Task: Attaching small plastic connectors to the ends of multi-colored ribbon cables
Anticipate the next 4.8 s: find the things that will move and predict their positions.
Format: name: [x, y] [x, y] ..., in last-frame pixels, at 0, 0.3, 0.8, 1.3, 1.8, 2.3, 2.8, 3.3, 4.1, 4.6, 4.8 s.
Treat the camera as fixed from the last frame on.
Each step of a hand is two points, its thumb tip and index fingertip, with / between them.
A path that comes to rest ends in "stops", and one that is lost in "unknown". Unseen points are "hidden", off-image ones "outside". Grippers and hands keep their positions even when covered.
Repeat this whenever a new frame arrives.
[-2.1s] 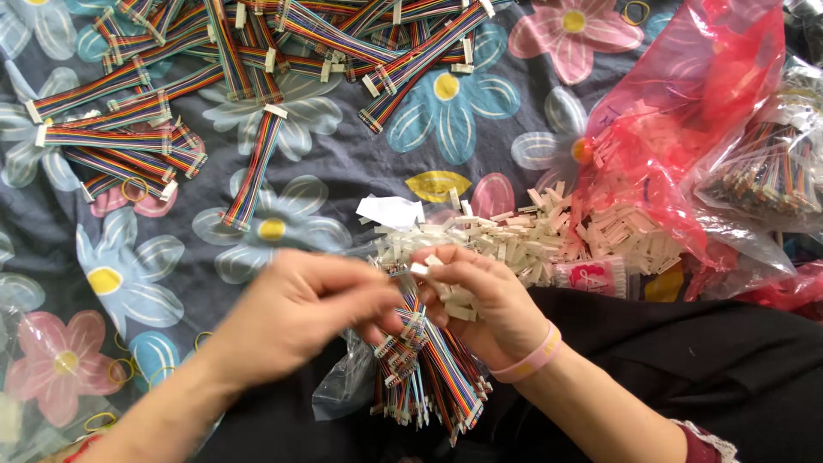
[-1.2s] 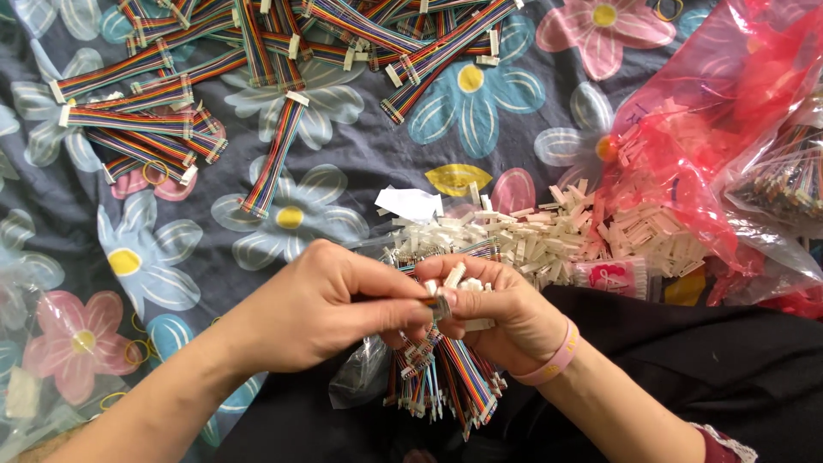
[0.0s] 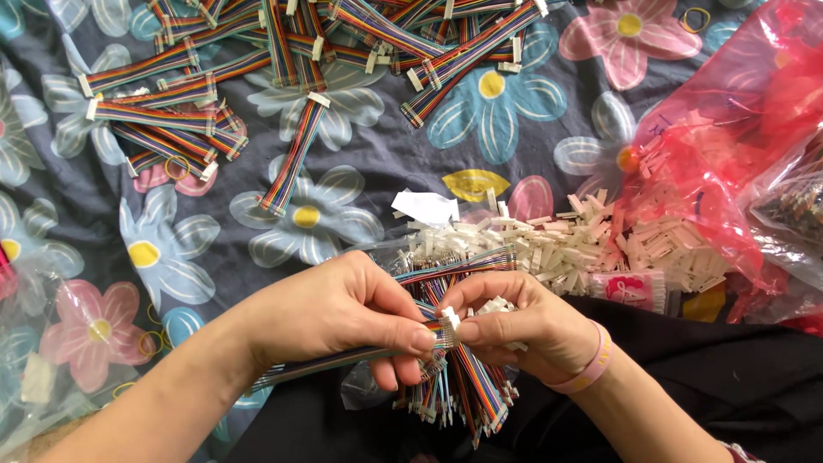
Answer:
rainbow ribbon cable: [347, 356] [342, 358] [341, 356] [336, 354] [340, 353] [362, 351] [373, 339] [384, 333] [409, 328] [403, 311] [404, 311]
handful of white plastic connectors: [499, 316] [499, 317] [504, 314] [502, 316] [492, 306] [486, 305] [486, 319] [496, 305] stops
small white plastic connector: [450, 318] [451, 318] [450, 313] [444, 315] [440, 312] [438, 306] [437, 321] [445, 312] [444, 314] [446, 301] [446, 301]
left hand: [433, 347]/[426, 367] [430, 344]/[425, 365] [430, 338]/[423, 358] [430, 335]/[422, 353] [428, 333]/[420, 350] [433, 326]/[421, 345] [421, 331]/[402, 364] [427, 305]/[411, 328] [418, 305]/[404, 326] [426, 314]/[396, 331] [425, 313]/[399, 331]
right hand: [462, 334]/[446, 314] [462, 331]/[449, 319] [460, 322]/[447, 306] [454, 321]/[445, 314] [443, 321]/[445, 313] [439, 314]/[438, 310] [437, 331]/[439, 322] [446, 320]/[449, 317] [443, 319]/[446, 319] [449, 308]/[447, 300] [449, 309]/[449, 299]

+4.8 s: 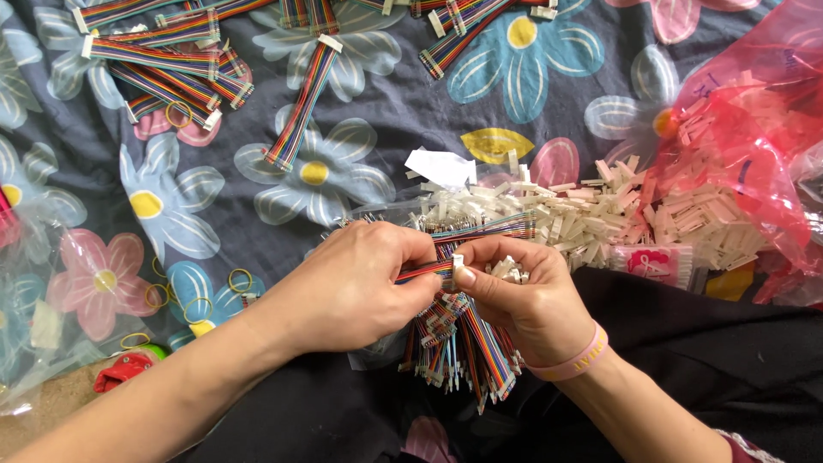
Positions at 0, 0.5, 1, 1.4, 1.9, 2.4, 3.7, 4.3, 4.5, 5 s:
rainbow ribbon cable: [414, 273] [421, 266] [338, 114] stops
rainbow ribbon cable: [476, 230] [476, 230] [450, 231] [440, 231] [480, 192] [455, 178] [401, 293] [419, 336] stops
handful of white plastic connectors: [509, 270] [508, 265] [548, 244] hidden hidden hidden hidden hidden hidden hidden
small white plastic connector: [458, 266] [454, 262] [361, 50] stops
left hand: [435, 277]/[407, 295] [439, 277]/[415, 296] [404, 236]/[401, 242] [376, 206]/[396, 199] [461, 267]/[488, 244] [470, 267]/[489, 252] [440, 200]/[455, 215] [487, 282]/[485, 301] [489, 285]/[476, 310] [486, 274]/[486, 294]
right hand: [460, 276]/[460, 265] [459, 270]/[456, 268] [530, 207]/[508, 189] [491, 281]/[512, 309] [459, 276]/[484, 303] [447, 282]/[473, 315] [450, 351]/[424, 329] [491, 239]/[467, 255] [490, 241]/[522, 281] [501, 235]/[460, 247]

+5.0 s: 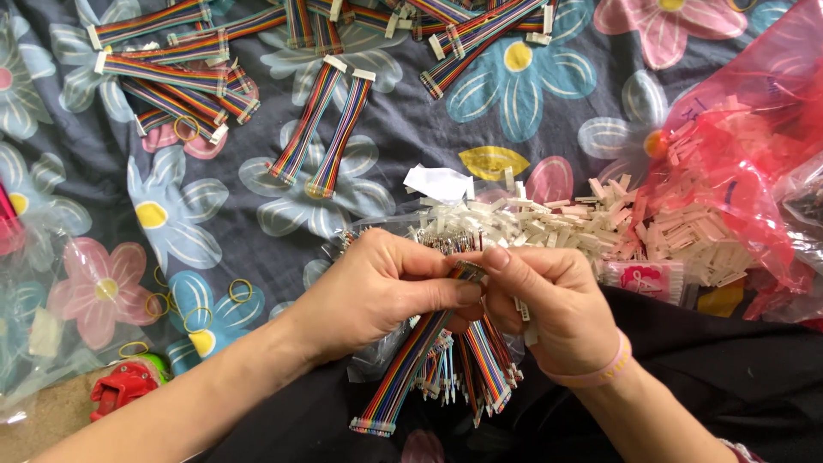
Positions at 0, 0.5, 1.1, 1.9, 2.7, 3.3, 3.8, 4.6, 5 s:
rainbow ribbon cable: [411, 351] [405, 333] [338, 225] [448, 298] [342, 327] [333, 337] [348, 341] [418, 300] [412, 285]
handful of white plastic connectors: hidden [531, 314] [517, 281] [511, 296] [517, 295] [510, 292] [499, 294] [494, 299] [504, 286]
small white plastic connector: hidden hidden [483, 239] [463, 277] [463, 298] [455, 297] [446, 294] [445, 296] [454, 281]
left hand: [480, 293]/[480, 313] [493, 254]/[487, 282] [376, 130]/[397, 134] [462, 310]/[468, 326] [442, 317]/[430, 337] [440, 319]/[422, 339] [437, 317]/[425, 332] [428, 310]/[404, 341] [428, 295]/[396, 308]
right hand: [495, 255]/[455, 266] [505, 230]/[489, 243] [489, 248]/[480, 236] [471, 292]/[460, 288] [470, 308]/[449, 292] [463, 304]/[449, 292] [449, 305]/[445, 290] [443, 308]/[442, 298] [455, 291]/[453, 277]

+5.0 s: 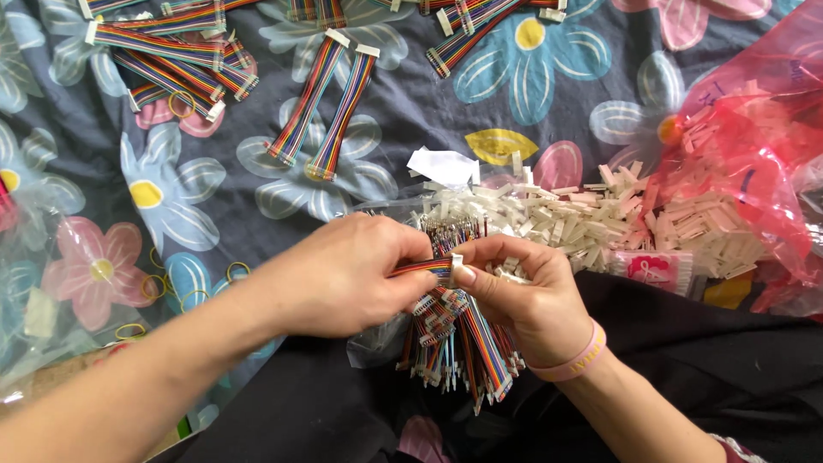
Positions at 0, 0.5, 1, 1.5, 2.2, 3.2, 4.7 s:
rainbow ribbon cable: [414, 269] [422, 269] [424, 271] [302, 109] stops
rainbow ribbon cable: hidden hidden hidden hidden [451, 260] [442, 179] [438, 305]
handful of white plastic connectors: [508, 271] [503, 273] [501, 272] [526, 252] hidden hidden hidden
small white plastic connector: [457, 266] [454, 263] [453, 267] [354, 62] stops
left hand: [430, 279]/[397, 292] [437, 277]/[408, 291] [439, 280]/[411, 290] [453, 310]/[426, 273] [448, 310]/[445, 282] [471, 251]/[484, 240] [488, 264]/[428, 294]
right hand: [458, 276]/[456, 262] [457, 272]/[454, 262] [455, 277]/[451, 264] [522, 193]/[479, 227] [462, 249]/[473, 282] [451, 282]/[442, 288] [494, 245]/[477, 244]

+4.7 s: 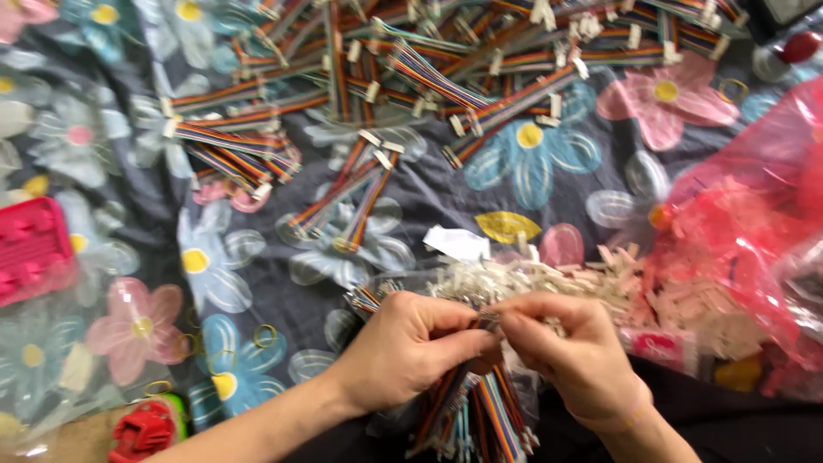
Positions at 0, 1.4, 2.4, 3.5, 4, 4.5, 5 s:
rainbow ribbon cable: [453, 376] [441, 395] [443, 393] [446, 402] [432, 386] [432, 385] [408, 295]
handful of white plastic connectors: hidden hidden [545, 332] [549, 328] [538, 327] [528, 325] [519, 324]
left hand: [498, 339]/[444, 365] [491, 348]/[495, 363] [495, 357]/[496, 372] [502, 351]/[515, 365] [493, 335]/[498, 351] [493, 337]/[496, 360] [435, 249]/[447, 238]
right hand: [504, 320]/[488, 318] [489, 323]/[475, 322] [491, 326]/[483, 330] [492, 319]/[489, 323] [503, 299]/[514, 328] [502, 300]/[507, 324] [520, 305]/[491, 289]

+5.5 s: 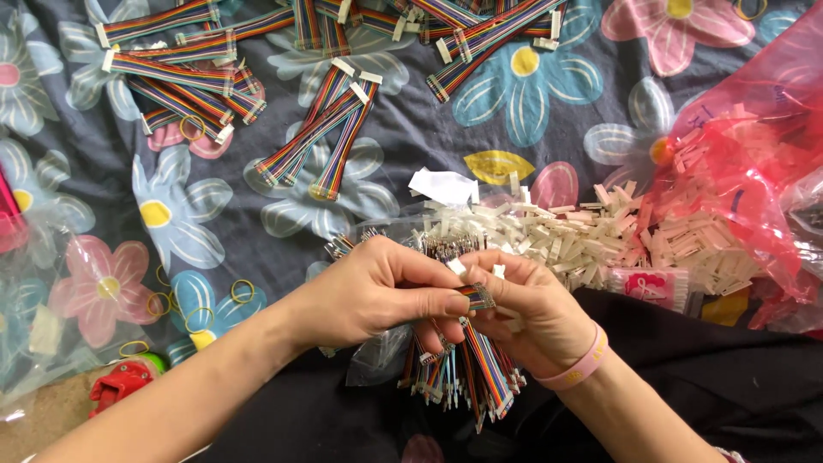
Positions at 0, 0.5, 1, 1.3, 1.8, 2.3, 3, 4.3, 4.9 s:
rainbow ribbon cable: [465, 298] [367, 325] [363, 326] [358, 329] [350, 329] [344, 343] [426, 306] [357, 144] [357, 144]
handful of white plastic connectors: [504, 296] [516, 284] [515, 288] [510, 287] [507, 286] [498, 292] [493, 310] hidden hidden
small white plastic connector: [457, 268] [472, 288] [469, 293] [464, 292] [462, 296] [451, 295] [445, 305] [407, 102] [407, 102]
left hand: [465, 308]/[470, 324] [450, 314]/[447, 334] [449, 314]/[445, 336] [446, 317]/[436, 335] [443, 318]/[429, 334] [440, 320]/[423, 341] [425, 316]/[401, 348] [432, 286]/[427, 272] [448, 282]/[461, 277]
right hand: [473, 275]/[463, 273] [483, 295]/[478, 292] [480, 303]/[467, 296] [477, 302]/[465, 295] [471, 303]/[464, 295] [451, 299]/[451, 295] [441, 312]/[444, 303] [486, 242]/[483, 269] [461, 292]/[469, 314]

